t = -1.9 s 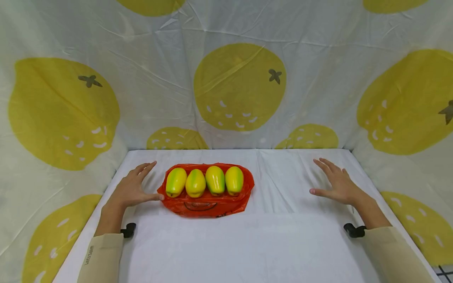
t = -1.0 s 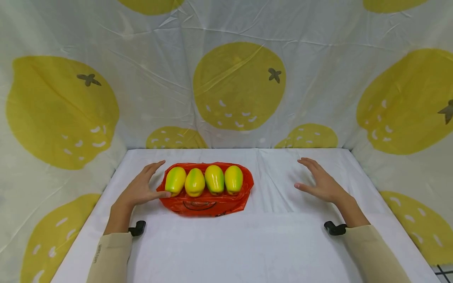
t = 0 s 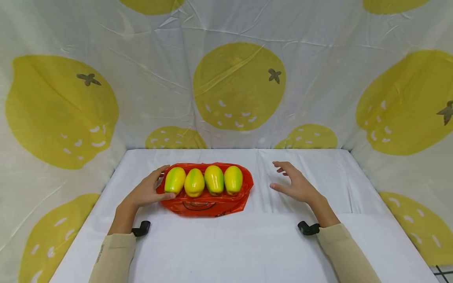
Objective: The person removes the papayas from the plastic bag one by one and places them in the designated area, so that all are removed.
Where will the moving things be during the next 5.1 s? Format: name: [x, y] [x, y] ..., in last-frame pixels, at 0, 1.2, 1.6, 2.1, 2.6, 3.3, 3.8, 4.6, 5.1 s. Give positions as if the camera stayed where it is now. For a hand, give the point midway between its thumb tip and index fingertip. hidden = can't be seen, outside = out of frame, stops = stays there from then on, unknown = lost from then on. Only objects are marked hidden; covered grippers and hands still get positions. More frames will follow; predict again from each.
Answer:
yellow-green papaya: [233, 180] [233, 180] [233, 180] [233, 180] [233, 179] [235, 179] [238, 177] [257, 176] [262, 178]
right hand: [268, 175] [237, 177] [232, 179] [230, 180] [229, 181] [231, 179] [234, 178] [253, 176] [258, 178]

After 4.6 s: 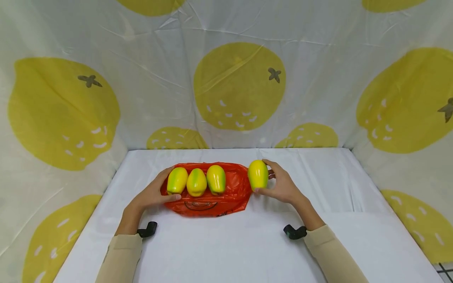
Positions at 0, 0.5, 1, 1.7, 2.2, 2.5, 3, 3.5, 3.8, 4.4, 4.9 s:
yellow-green papaya: [258, 175] [264, 177] [264, 181] stops
right hand: [254, 176] [259, 177] [261, 181] [260, 182] [261, 177] [256, 171] [244, 170] [229, 174] [223, 176] [213, 179] [211, 179]

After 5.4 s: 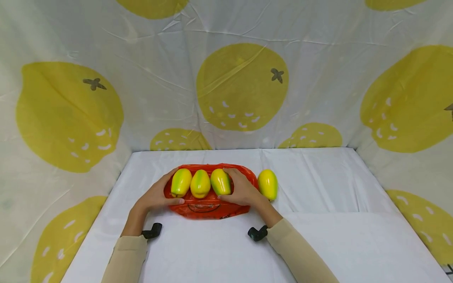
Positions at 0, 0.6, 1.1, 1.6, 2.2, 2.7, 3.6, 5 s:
yellow-green papaya: [221, 182] [222, 181] [226, 178] [233, 175] [242, 174] [251, 173] [267, 171] [285, 174]
right hand: [216, 183] [218, 182] [221, 179] [229, 177] [238, 175] [249, 174] [264, 172] [283, 176]

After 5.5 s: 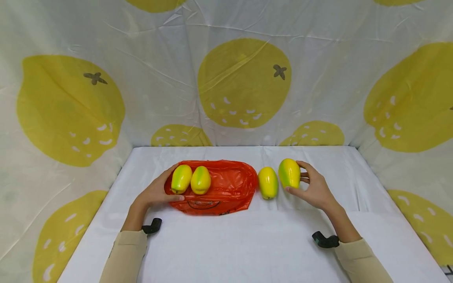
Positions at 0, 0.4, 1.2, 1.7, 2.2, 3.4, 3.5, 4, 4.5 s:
right hand: [287, 175] [288, 177] [287, 183] [285, 183] [284, 182] [292, 171] [291, 170] [286, 166] [275, 163]

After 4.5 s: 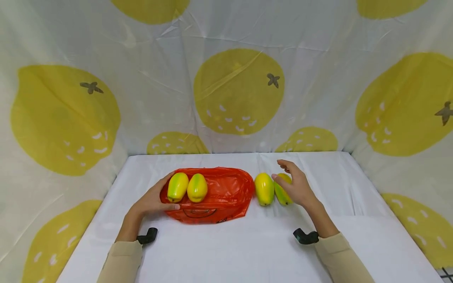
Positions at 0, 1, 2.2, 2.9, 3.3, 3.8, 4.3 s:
right hand: [271, 168] [236, 175] [210, 181] [201, 183] [196, 185] [190, 186] [191, 187]

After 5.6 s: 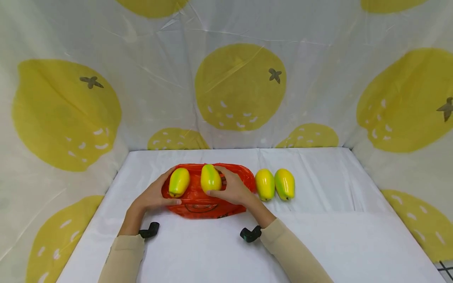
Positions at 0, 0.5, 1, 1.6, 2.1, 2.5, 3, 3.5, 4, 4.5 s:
yellow-green papaya: [210, 179] [218, 177] [227, 176] [239, 173] [252, 169] [259, 170] [271, 169] [286, 168] [299, 167] [307, 172]
right hand: [205, 180] [212, 178] [221, 177] [234, 175] [248, 171] [256, 171] [268, 170] [283, 168] [297, 168] [305, 172]

